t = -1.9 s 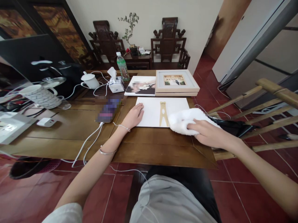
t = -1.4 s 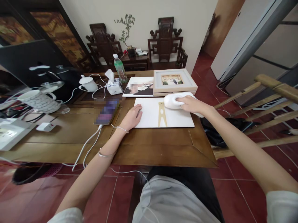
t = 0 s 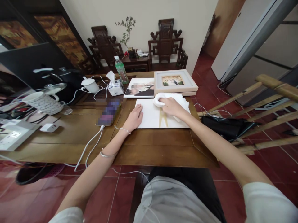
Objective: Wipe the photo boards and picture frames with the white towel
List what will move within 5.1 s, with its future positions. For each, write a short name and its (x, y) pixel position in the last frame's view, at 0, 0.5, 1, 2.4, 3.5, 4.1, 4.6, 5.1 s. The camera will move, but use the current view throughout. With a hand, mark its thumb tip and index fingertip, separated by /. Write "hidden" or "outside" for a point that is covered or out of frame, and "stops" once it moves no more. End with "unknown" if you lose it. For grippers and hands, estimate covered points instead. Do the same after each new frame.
white towel: (171, 102) (171, 126) (164, 104) (156, 105) (150, 111) (160, 103) (144, 100) (177, 100)
left hand: (142, 112)/(144, 107) (143, 112)/(145, 106) (143, 113)/(145, 107) (142, 112)/(146, 107) (126, 100)/(136, 96) (145, 113)/(149, 108) stops
right hand: (165, 106)/(157, 104) (169, 142)/(156, 140) (161, 110)/(153, 109) (152, 113)/(145, 111) (147, 123)/(138, 124) (153, 107)/(149, 107) (139, 101)/(136, 101) (176, 99)/(169, 97)

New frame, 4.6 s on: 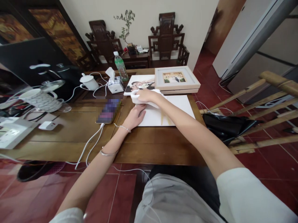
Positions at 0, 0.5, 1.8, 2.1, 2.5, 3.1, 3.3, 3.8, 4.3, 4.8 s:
white towel: (145, 98) (178, 97) hidden (185, 110) (184, 112) (181, 98) (185, 110) (185, 112) (180, 97) (191, 124)
right hand: (139, 98)/(136, 98) (177, 97)/(171, 94) unknown

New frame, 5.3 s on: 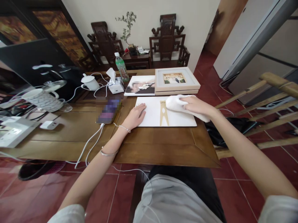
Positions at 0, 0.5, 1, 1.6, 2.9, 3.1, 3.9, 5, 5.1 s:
white towel: (182, 105) (175, 112) (173, 117) (166, 105) (162, 122) (162, 119) (156, 118) (168, 97) (177, 97)
right hand: (185, 107)/(176, 103) (171, 124)/(160, 121) (171, 128)/(159, 126) (163, 114)/(153, 112) (155, 136)/(148, 134) (157, 129)/(150, 130) (152, 129)/(147, 132) (166, 96)/(162, 93) (174, 96)/(170, 93)

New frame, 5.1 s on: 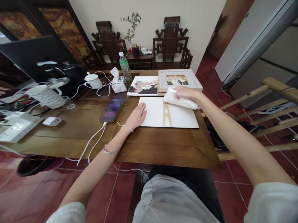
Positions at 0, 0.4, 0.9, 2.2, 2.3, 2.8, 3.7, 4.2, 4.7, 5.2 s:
white towel: (180, 99) (191, 118) (189, 117) (187, 112) (185, 107) (185, 105) (183, 107) (173, 118) (170, 110) (167, 104)
right hand: (177, 98)/(173, 95) (196, 127)/(185, 126) (190, 126)/(180, 125) (189, 118)/(179, 118) (184, 111)/(176, 110) (182, 110)/(174, 109) (180, 106)/(172, 105) (170, 130)/(158, 127) (166, 118)/(156, 116) (162, 112)/(154, 110)

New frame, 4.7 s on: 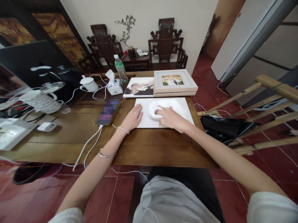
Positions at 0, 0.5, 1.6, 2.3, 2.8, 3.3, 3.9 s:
white towel: (167, 110) (164, 105) (162, 104) (162, 105) (152, 119) (157, 105) hidden
right hand: (163, 118)/(153, 117) (159, 113)/(151, 111) (154, 112)/(147, 110) (155, 112)/(149, 110) (150, 131)/(142, 134) (148, 102)/(147, 102) unknown

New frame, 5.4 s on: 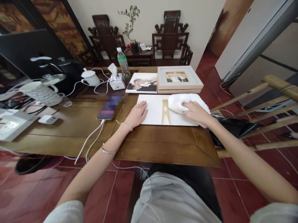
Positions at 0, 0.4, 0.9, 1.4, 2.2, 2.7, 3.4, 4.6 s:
white towel: (186, 106) (190, 121) (185, 100) (191, 121) (170, 101) (172, 121) (167, 101) (154, 107)
right hand: (187, 112)/(179, 111) (197, 132)/(185, 132) (184, 103)/(177, 102) (197, 131)/(189, 133) (165, 108)/(157, 106) (170, 135)/(159, 136) (163, 109)/(154, 108) (148, 118)/(141, 119)

